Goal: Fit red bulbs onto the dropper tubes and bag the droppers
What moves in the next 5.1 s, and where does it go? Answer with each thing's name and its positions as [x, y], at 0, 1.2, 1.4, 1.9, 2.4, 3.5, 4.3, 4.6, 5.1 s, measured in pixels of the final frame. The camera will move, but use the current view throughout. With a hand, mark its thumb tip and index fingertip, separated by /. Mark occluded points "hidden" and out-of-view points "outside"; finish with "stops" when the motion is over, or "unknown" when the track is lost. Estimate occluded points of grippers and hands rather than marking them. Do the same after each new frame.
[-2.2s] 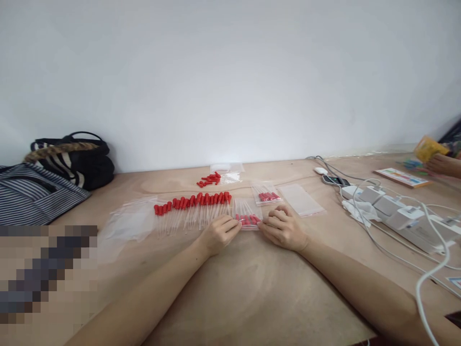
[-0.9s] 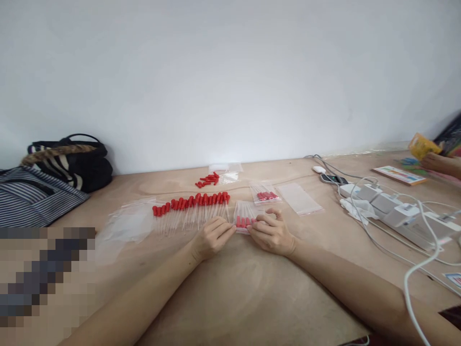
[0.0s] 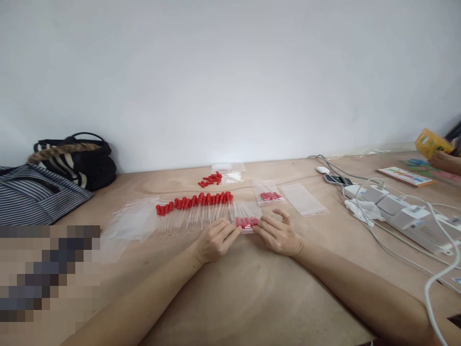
clear zip bag of red droppers: [246, 216] [265, 194] [259, 190] stops
clear zip bag: [303, 199] [303, 199] [303, 199] [293, 194] [294, 195] [197, 267] [191, 265] stops
left hand: [238, 232]/[242, 231] [213, 240]/[219, 240] [211, 242]/[218, 242] [206, 248]/[213, 248] [206, 249]/[214, 248] [208, 272]/[215, 246] [230, 284]/[224, 234] stops
right hand: [258, 230]/[254, 232] [276, 192]/[275, 196] [272, 194]/[270, 196] [292, 201]/[295, 205] [291, 199]/[293, 203] [233, 221]/[239, 224] [232, 256]/[232, 256] [235, 251]/[235, 253] [232, 260]/[228, 260]

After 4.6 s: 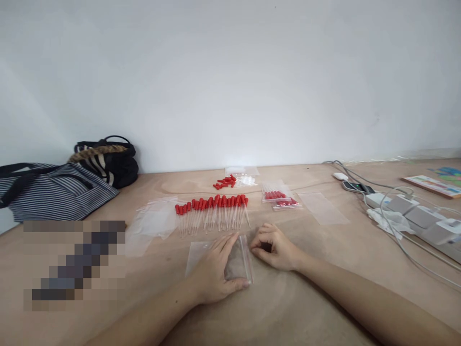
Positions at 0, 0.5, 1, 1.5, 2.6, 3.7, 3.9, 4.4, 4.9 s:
dropper with red bulb: [246, 209] [246, 209] [246, 209] [246, 209] [266, 231] [240, 252] [242, 260] [241, 263] [229, 259]
left hand: [248, 286]/[241, 234] [248, 285]/[242, 235] [245, 296]/[238, 234] [241, 274]/[239, 237] [244, 284]/[238, 236] [242, 269]/[240, 235] [241, 268]/[239, 236] [233, 287]/[234, 243] [234, 286]/[237, 243]
right hand: [252, 253]/[252, 255] [249, 262]/[245, 261] [241, 272]/[230, 248] [240, 255]/[239, 248] [266, 221]/[271, 213] [248, 248]/[250, 245] [247, 244]/[251, 240] [254, 267]/[252, 249] [237, 254]/[242, 241]

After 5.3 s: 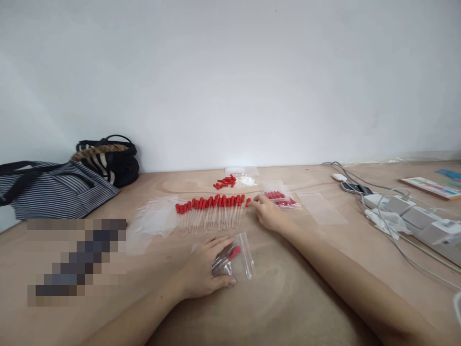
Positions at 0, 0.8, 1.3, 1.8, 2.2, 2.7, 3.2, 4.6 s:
dropper with red bulb: [246, 208] [268, 226] [256, 243] [249, 254] [235, 260] stops
dropper with red bulb: hidden [241, 206] [241, 206] [241, 206] [241, 206] [241, 206] [242, 205] [255, 245]
right hand: [259, 210]/[247, 207] [275, 216]/[276, 219] [265, 235]/[268, 238] [261, 259]/[261, 248] [245, 256]/[244, 257] [247, 233]/[250, 235] [252, 201]/[243, 196] [265, 238]/[263, 240]

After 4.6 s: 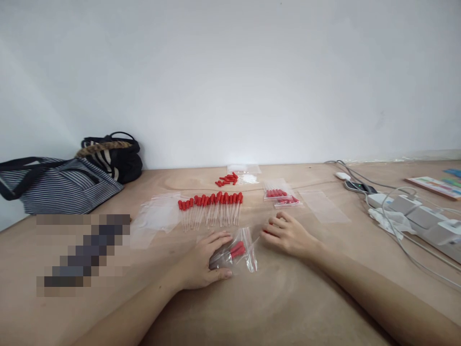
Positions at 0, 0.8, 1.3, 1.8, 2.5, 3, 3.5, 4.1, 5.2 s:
dropper with red bulb: [256, 241] [234, 253] hidden hidden hidden hidden hidden hidden hidden
dropper with red bulb: [239, 206] [239, 206] [239, 206] [242, 207] [267, 230] [268, 229] [251, 250] [235, 256] hidden
right hand: [267, 235]/[265, 237] [245, 253]/[250, 250] [243, 196]/[246, 195] [245, 192]/[247, 195] [276, 213]/[273, 213] [279, 213]/[277, 213] [261, 245]/[260, 243] [243, 260]/[242, 259] [243, 199]/[246, 201]

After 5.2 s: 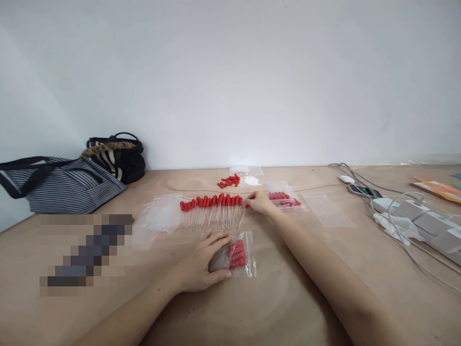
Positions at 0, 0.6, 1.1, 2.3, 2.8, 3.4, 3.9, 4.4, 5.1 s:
clear zip bag: [233, 256] [240, 254] [240, 254] [240, 252] [241, 255] [247, 263] stops
dropper with red bulb: [245, 211] [274, 238] [266, 246] [268, 230] [267, 228] [266, 236] [260, 248] [253, 250] [248, 250]
left hand: [229, 275]/[234, 240] [239, 274]/[240, 240] [240, 274]/[240, 241] [240, 274]/[239, 237] [242, 277]/[240, 237] [249, 294]/[254, 244] [252, 298]/[256, 245] [246, 299]/[247, 241] [246, 298]/[246, 236]
right hand: [245, 201]/[247, 203] [284, 219]/[286, 223] [276, 237]/[280, 233] [280, 228]/[288, 226] [274, 225]/[275, 224] [274, 237]/[272, 233] [269, 253]/[253, 232] [262, 247]/[258, 246] [256, 263]/[248, 245]

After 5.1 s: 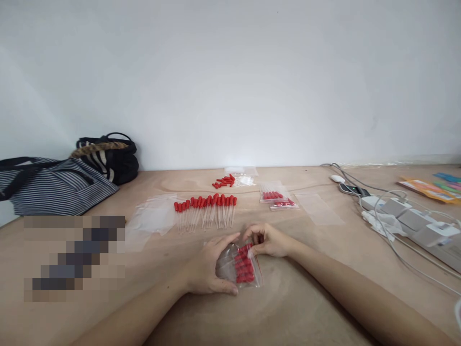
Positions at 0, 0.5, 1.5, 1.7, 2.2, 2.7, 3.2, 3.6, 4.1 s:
clear zip bag: [238, 265] [239, 273] [254, 266] [276, 238] [254, 224] [253, 220] stops
left hand: [238, 298]/[240, 237] [236, 304]/[239, 238] [236, 300]/[241, 241] [236, 283]/[243, 244] [246, 247]/[250, 241] [244, 237]/[246, 238] [243, 238]/[246, 240] [248, 232]/[249, 234] [245, 232]/[249, 233]
right hand: [249, 263]/[242, 245] [255, 260]/[249, 253] [268, 250]/[273, 248] [290, 225]/[297, 226] [271, 239]/[266, 233] [267, 232]/[266, 234] [266, 231]/[262, 232] [263, 232]/[261, 237] [259, 234]/[256, 239]

